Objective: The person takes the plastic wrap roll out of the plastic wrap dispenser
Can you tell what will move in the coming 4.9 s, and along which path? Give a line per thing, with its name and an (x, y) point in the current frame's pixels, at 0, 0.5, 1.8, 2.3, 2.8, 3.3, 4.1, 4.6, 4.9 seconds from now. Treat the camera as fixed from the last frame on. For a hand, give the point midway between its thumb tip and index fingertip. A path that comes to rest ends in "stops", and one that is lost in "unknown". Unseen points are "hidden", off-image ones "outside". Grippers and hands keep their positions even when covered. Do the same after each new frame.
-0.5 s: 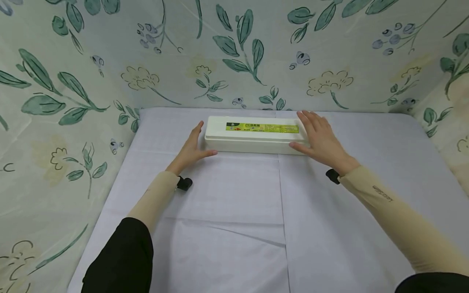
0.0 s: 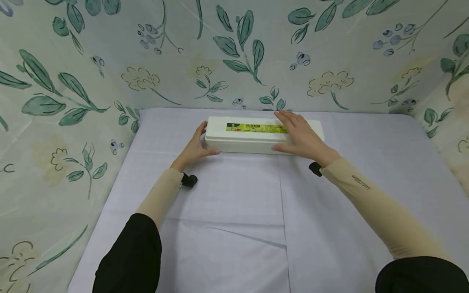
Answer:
white dispenser lid with green label: (265, 129) (265, 129) hidden (263, 130) (264, 129) (264, 128) (266, 125) (268, 121) (274, 120)
right hand: (278, 131) (264, 133) unknown

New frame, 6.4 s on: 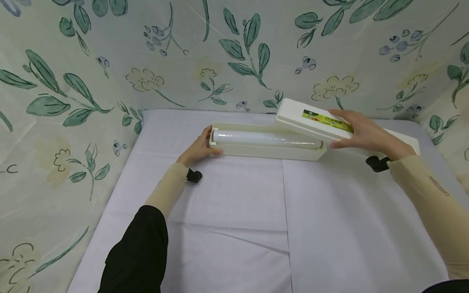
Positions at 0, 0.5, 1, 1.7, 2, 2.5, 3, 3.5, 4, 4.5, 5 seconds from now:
white dispenser lid with green label: (344, 129) (372, 136) (395, 150) (399, 166) (396, 170) stops
right hand: (334, 127) (364, 132) (390, 145) (396, 161) (392, 165) (392, 163) (391, 140) (361, 122) (325, 117) (296, 123) (275, 133)

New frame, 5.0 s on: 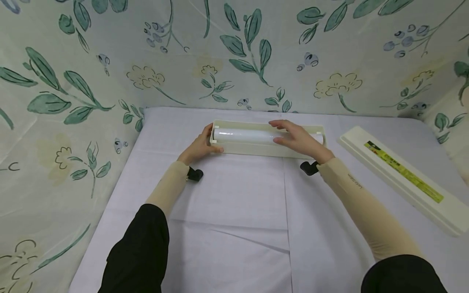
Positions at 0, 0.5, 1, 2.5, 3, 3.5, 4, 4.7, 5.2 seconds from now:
plastic wrap roll: (269, 137) (269, 137) (269, 135) (270, 129) (278, 128) (288, 129) (305, 132) (334, 136) (357, 144)
right hand: (276, 132) (268, 134) (265, 135) (266, 128) (274, 127) (284, 129) (300, 131) (329, 135) (352, 141)

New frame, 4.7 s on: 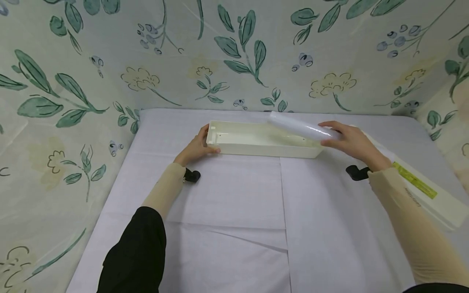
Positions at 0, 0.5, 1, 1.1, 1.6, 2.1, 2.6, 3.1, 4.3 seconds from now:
plastic wrap roll: (330, 135) (352, 143) (368, 150) (370, 152) (378, 160) (378, 171) (373, 179) stops
right hand: (325, 134) (347, 140) (363, 146) (366, 147) (374, 154) (376, 164) (368, 171) (368, 170) (374, 136)

